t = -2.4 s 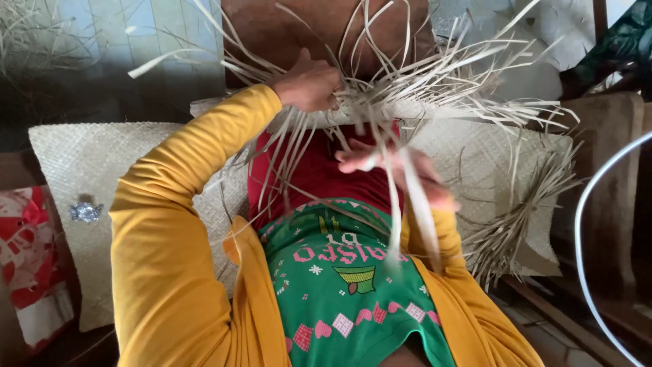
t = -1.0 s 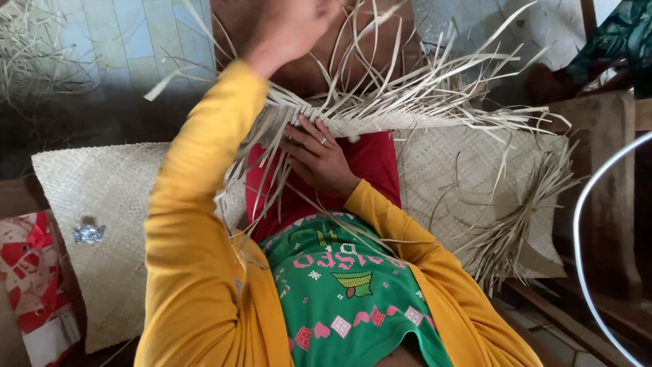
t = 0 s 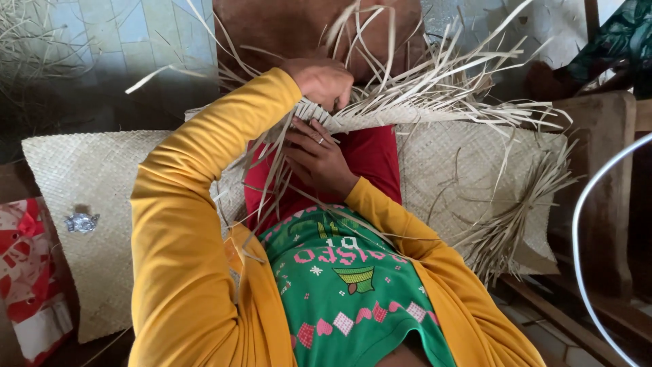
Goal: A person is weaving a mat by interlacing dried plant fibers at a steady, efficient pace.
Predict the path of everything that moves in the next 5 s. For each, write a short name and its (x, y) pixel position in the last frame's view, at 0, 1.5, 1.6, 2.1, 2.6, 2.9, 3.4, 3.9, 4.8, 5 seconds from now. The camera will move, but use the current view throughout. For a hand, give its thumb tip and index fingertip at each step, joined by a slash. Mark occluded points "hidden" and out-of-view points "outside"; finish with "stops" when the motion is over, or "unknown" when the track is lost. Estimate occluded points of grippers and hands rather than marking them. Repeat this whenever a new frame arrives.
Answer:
left hand: (328, 107)/(338, 110) outside (227, 8)/outside (338, 113)/(335, 112) (298, 95)/(297, 75) (184, 51)/(173, 52) (254, 29)/(269, 47) (303, 92)/(308, 90) (302, 86)/(303, 90) (304, 83)/(295, 99)
right hand: (288, 157)/(283, 148) (336, 123)/(337, 117) (336, 120)/(334, 113) (341, 119)/(336, 115) (339, 116)/(337, 110) (342, 116)/(339, 108) (338, 118)/(336, 113) (340, 110)/(333, 103) (450, 24)/(454, 13) (461, 69)/(473, 74)

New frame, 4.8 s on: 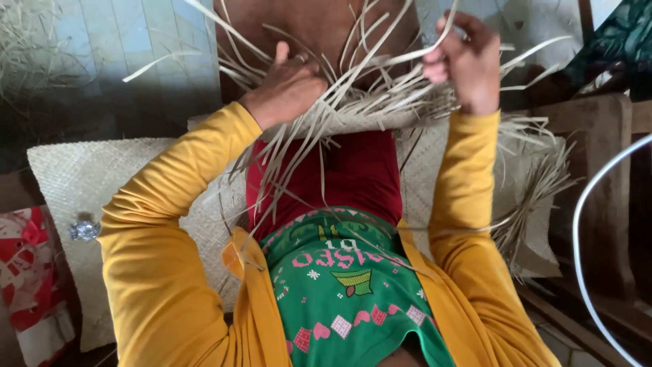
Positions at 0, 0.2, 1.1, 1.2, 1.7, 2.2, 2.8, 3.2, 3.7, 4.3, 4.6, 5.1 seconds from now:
left hand: (303, 91)/(304, 95) (305, 88)/(297, 104) (307, 91)/(298, 97) (306, 90)/(299, 98) (316, 93)/(305, 100) (314, 95)/(306, 105) (311, 99)/(305, 105) (314, 97)/(308, 108) (319, 102)/(313, 108) (319, 99)/(315, 109) (324, 106)/(312, 113) (316, 110)/(312, 111)
right hand: (448, 28)/(452, 18) (460, 73)/(472, 77) (329, 95)/(334, 92) (325, 103)/(326, 99) (334, 118)/(328, 104) (321, 119)/(316, 116) (397, 76)/(367, 83) (341, 99)/(340, 101) (339, 126)/(336, 112) (329, 132)/(321, 127) (327, 127)/(322, 127) (373, 99)/(364, 95)

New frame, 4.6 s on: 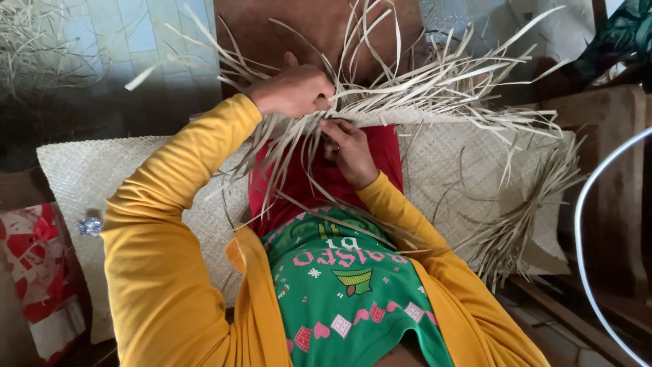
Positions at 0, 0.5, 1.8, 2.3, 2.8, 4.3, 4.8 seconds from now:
left hand: (325, 105)/(312, 111) (316, 109)/(313, 109) (325, 106)/(311, 110) (328, 106)/(310, 110) (323, 109)/(314, 106) (330, 109)/(317, 100) (360, 64)/(351, 67)
right hand: (327, 125)/(322, 125) (374, 97)/(364, 93) (357, 122)/(367, 118) (331, 130)/(325, 127) (359, 112)/(359, 104) (431, 190)/(418, 203) (292, 162)/(286, 150)

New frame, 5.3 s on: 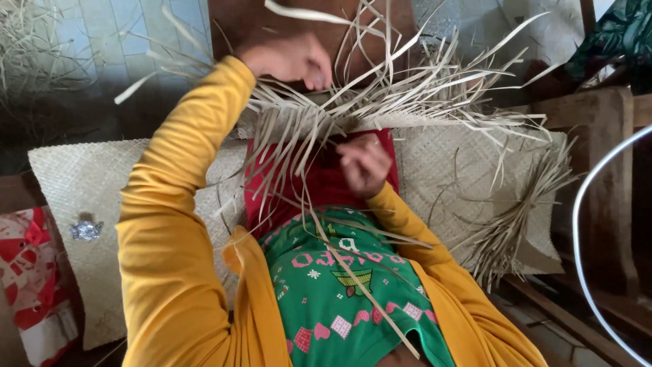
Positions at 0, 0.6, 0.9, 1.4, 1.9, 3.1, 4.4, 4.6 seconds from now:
left hand: (308, 73)/(326, 83) (311, 94)/(339, 105) (313, 98)/(329, 104) (329, 76)/(326, 84) unknown
right hand: (342, 156)/(338, 150) (362, 134)/(358, 129) (359, 129)/(354, 123) (340, 117)/(334, 108) (351, 111)/(351, 109) (339, 121)/(342, 113) (339, 118)/(339, 112) (340, 116)/(344, 110)

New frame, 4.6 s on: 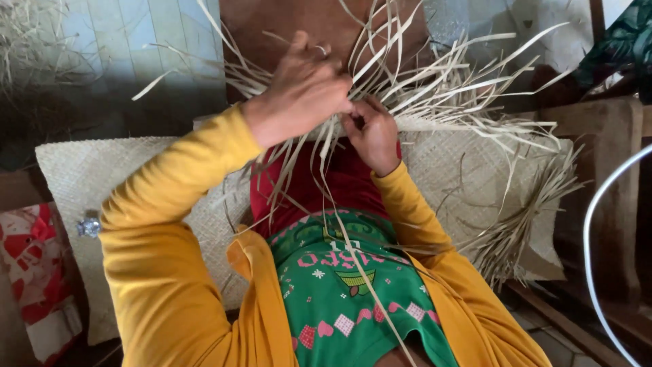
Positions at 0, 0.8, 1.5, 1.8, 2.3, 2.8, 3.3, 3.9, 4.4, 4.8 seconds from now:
left hand: (348, 105)/(332, 93) (310, 83)/(321, 97) (316, 89)/(308, 97) (313, 91)/(313, 103) (315, 97)/(307, 108) (320, 101)/(315, 111) (320, 105)/(310, 112) (319, 108)/(309, 111) (323, 102)/(316, 111) (327, 107)/(313, 110)
right hand: (346, 119)/(350, 112) (353, 106)/(351, 100) (335, 103)/(342, 97) (324, 125)/(322, 117) (344, 122)/(341, 109) (329, 123)/(325, 120) (382, 97)/(373, 86) (348, 104)/(347, 102) (330, 130)/(329, 122) (357, 128)/(361, 113)

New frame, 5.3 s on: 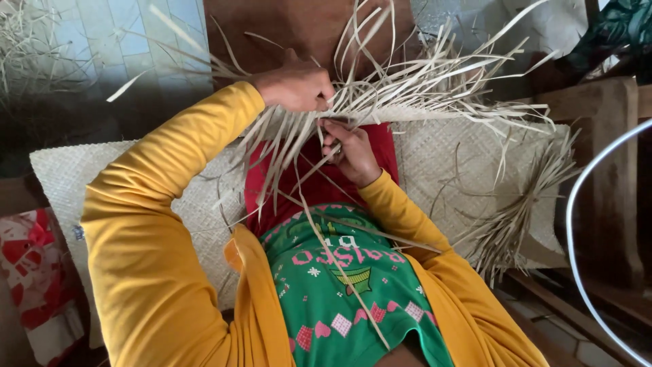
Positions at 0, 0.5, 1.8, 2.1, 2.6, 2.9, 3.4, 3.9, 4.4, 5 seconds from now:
left hand: (322, 104)/(312, 108) (321, 105)/(320, 110) (315, 98)/(314, 106) (315, 104)/(312, 103) (320, 100)/(308, 103) (324, 104)/(317, 104) (332, 102)/(314, 103) (329, 107)/(316, 107) (324, 106)/(310, 102) (327, 100)/(321, 88)
right hand: (330, 126)/(320, 123) (335, 124)/(328, 123) (333, 119)/(333, 112) (347, 95)/(346, 91) (343, 107)/(345, 102) (325, 123)/(324, 116) (332, 133)/(330, 119) (341, 121)/(333, 117) (353, 103)/(348, 95) (332, 128)/(332, 119)

